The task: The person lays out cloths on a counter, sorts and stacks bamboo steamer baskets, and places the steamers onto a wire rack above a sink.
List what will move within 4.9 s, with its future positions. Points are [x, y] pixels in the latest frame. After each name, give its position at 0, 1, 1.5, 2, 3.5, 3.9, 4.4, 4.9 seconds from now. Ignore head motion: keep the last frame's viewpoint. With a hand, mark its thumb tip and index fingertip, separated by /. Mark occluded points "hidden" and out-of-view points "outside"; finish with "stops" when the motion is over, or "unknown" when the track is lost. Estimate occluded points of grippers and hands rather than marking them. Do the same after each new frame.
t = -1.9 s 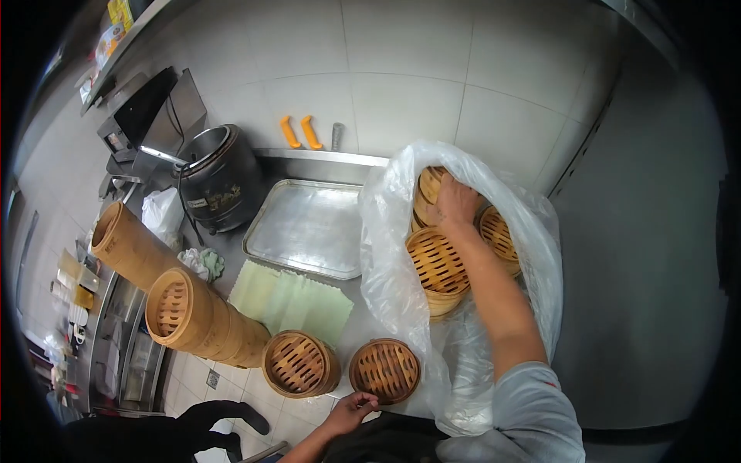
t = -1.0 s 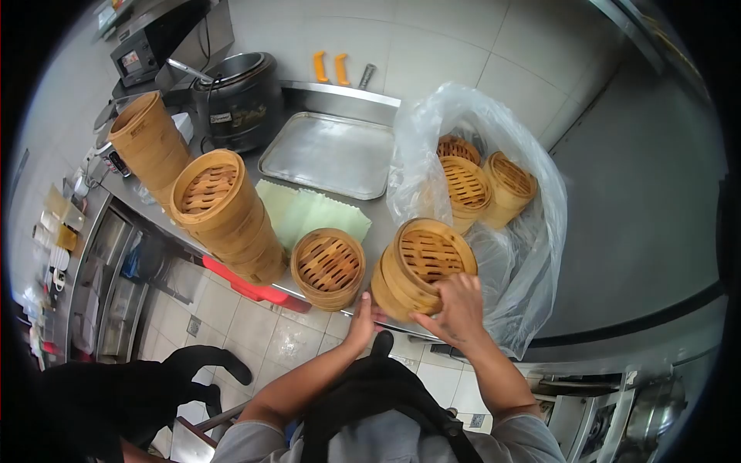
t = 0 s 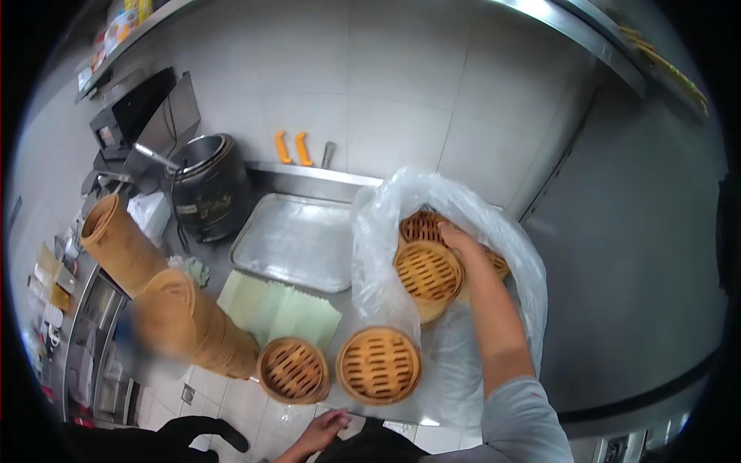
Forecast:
brown bamboo steamer stack: [424, 228] [418, 230] [446, 219] [468, 263] [384, 352] stops
tall pale bamboo steamer stack: [427, 275] [427, 275] [427, 275] [427, 275] [427, 275] [428, 272] [472, 322] [449, 408]
left hand: [346, 418]/[343, 408] [324, 414]/[326, 407] [344, 419]/[332, 395] [354, 418]/[336, 390] [334, 383]/[335, 369] [417, 427]/[407, 413] [439, 403]/[432, 383] [409, 408]/[424, 406]
right hand: [442, 221]/[451, 218] [442, 214]/[448, 213] [458, 199]/[461, 204] [495, 247]/[493, 246] [431, 375]/[420, 370] [432, 306]/[425, 292] [461, 365]/[486, 340] [424, 445]/[444, 421]

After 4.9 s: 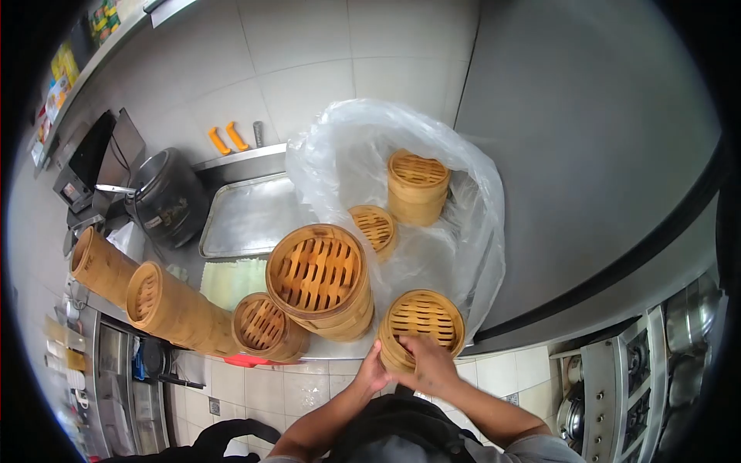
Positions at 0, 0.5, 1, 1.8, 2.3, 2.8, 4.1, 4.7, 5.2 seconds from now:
tall pale bamboo steamer stack: [421, 331] [411, 342] [411, 337] [410, 342] [416, 348] [419, 342] [431, 332] [431, 346] [449, 336]
short pale bamboo steamer stack: [370, 230] [374, 228] [366, 354] [352, 357] [407, 337] [402, 342] hidden hidden hidden
pale bamboo steamer stack: [418, 183] [418, 183] [418, 183] [418, 183] [406, 187] [405, 201] [444, 329] [440, 346] [478, 328]
pair of pale bamboo steamers: hidden hidden hidden hidden hidden hidden [400, 202] [395, 220] [386, 251]
left hand: [380, 338]/[399, 335] [366, 349]/[385, 342] [371, 346]/[390, 338] [364, 348]/[382, 339] [359, 350]/[377, 344] [362, 348]/[378, 343] [357, 346]/[377, 343] [360, 354]/[385, 349] [371, 349]/[395, 343]
right hand: [393, 369]/[405, 339] [386, 242]/[382, 237] [441, 368]/[443, 353] [415, 396]/[418, 376] [414, 202]/[415, 179] [410, 225]/[419, 195] [405, 212]/[403, 201] [402, 198]/[406, 193] [399, 256]/[411, 250]

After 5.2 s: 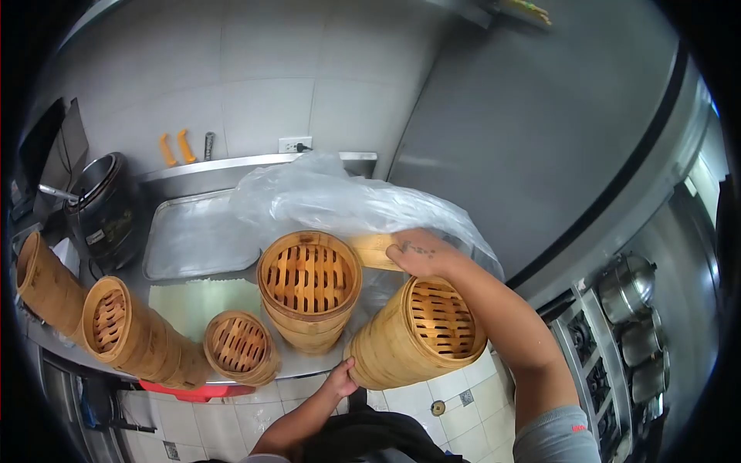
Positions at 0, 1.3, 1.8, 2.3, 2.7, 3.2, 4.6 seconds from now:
tall pale bamboo steamer stack: [415, 333] [598, 377] [625, 367] [650, 343] [657, 321] [647, 271] [581, 186]
pair of pale bamboo steamers: [376, 251] [607, 368] [629, 364] [660, 352] [669, 331] [653, 268] [622, 142]
left hand: [349, 355]/[367, 348] [526, 368]/[532, 374] [572, 356]/[573, 365] [608, 337]/[607, 349] [620, 318]/[620, 330] [609, 283]/[608, 285] [584, 202]/[577, 194]
right hand: [393, 253]/[395, 250] [630, 398]/[646, 381] [641, 380]/[658, 365] [658, 348]/[675, 339] [664, 330]/[678, 324] [662, 287]/[673, 276] [628, 153]/[634, 153]

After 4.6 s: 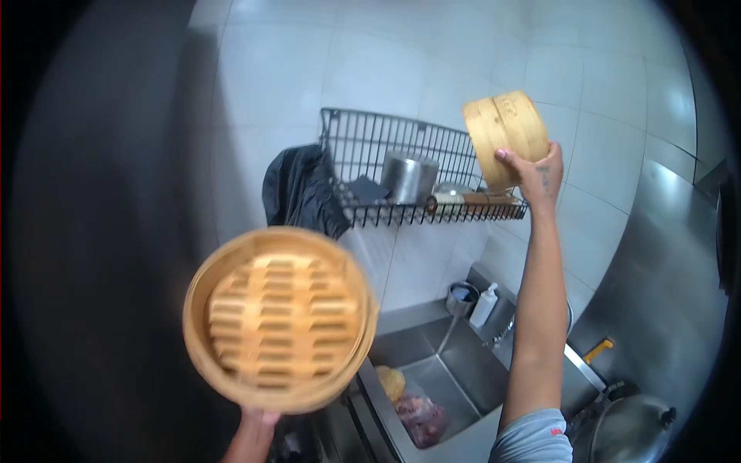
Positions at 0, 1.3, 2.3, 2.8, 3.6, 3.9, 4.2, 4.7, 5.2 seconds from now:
tall pale bamboo steamer stack: [281, 319] [240, 322] [231, 328] [227, 343] [200, 315] [224, 320] [233, 314] stops
pair of pale bamboo steamers: [506, 139] [469, 179] stops
small steel bowl: [454, 191] [444, 192] [404, 137] [488, 194] [478, 455] [499, 444] stops
cylindrical steel pot: [409, 179] [409, 179] [409, 179] [409, 179] [409, 179] [409, 179] [409, 179] [389, 173] [469, 290]
left hand: [245, 362]/[265, 341] [234, 324]/[246, 320] [227, 335]/[240, 329] [228, 345]/[239, 339] [212, 352]/[225, 347] [218, 354]/[241, 335] [223, 349]/[247, 332] [215, 355]/[240, 340] [221, 355]/[249, 337]
right hand: [501, 146]/[537, 140] [433, 181]/[440, 165] [404, 135]/[414, 123] [523, 203]/[498, 181] [494, 462]/outside [511, 427]/[532, 429] [430, 228]/[477, 179] [385, 164]/[415, 155] [510, 306]/[495, 289]

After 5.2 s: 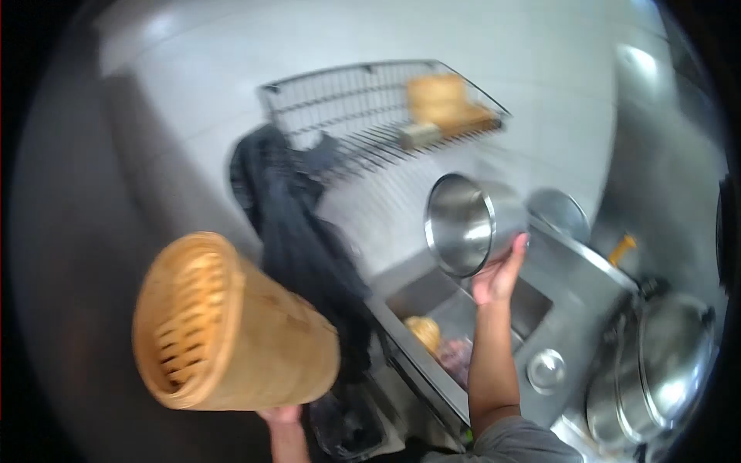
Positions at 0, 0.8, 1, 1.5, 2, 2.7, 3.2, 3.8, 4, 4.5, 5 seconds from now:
tall pale bamboo steamer stack: [234, 330] [280, 306] [279, 281] [348, 76] [367, 32] [379, 80] [380, 94] [378, 90] [379, 90] [381, 91] [385, 92]
single bamboo steamer basket: hidden hidden hidden [325, 1] outside [379, 40] [402, 22] [428, 66] [430, 66] [430, 64] [433, 69]
cylindrical steel pot: [475, 225] [581, 324] [580, 328] hidden hidden [580, 312] stops
left hand: [238, 379]/[258, 349] [269, 360]/[293, 329] [271, 345]/[298, 316] [272, 158]/[311, 131] [316, 73]/[340, 61] [350, 88]/[331, 94] [372, 119]/[340, 100] [378, 125]/[349, 96] [380, 127]/[350, 98] [384, 127]/[353, 97] [388, 130]/[350, 96]
right hand: [527, 233]/[504, 214] [575, 321]/[597, 321] [570, 328]/[591, 322] [476, 136]/outside [384, 18]/outside [390, 63]/[405, 25] [409, 47]/[420, 13] [443, 81]/[432, 49] [439, 77]/[444, 47] [421, 86]/[451, 69] [458, 94]/[476, 86]

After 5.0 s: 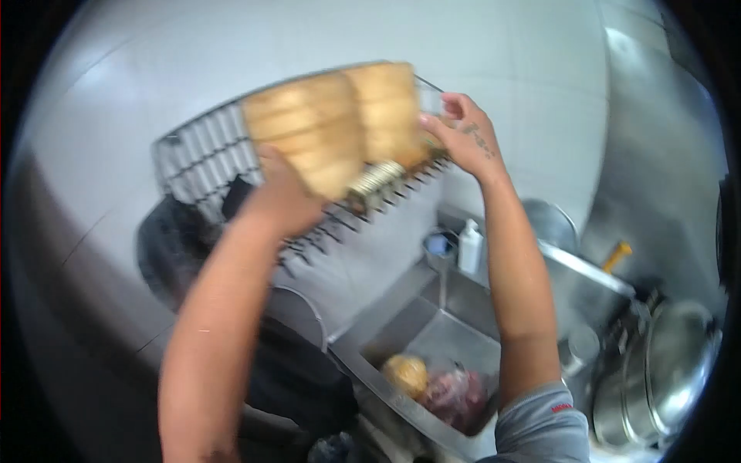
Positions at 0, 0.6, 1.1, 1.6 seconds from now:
tall pale bamboo steamer stack: [307, 133] [415, 187] hidden hidden
cylindrical steel pot: [579, 350] [580, 349] [566, 343] [430, 431]
left hand: [322, 188]/[261, 145] [386, 258]/[381, 248] [431, 416]/[426, 405] [425, 449]/[420, 438]
right hand: [420, 116]/[445, 99] [566, 355]/[599, 336] [570, 355]/[587, 337] [505, 414]/[524, 392]

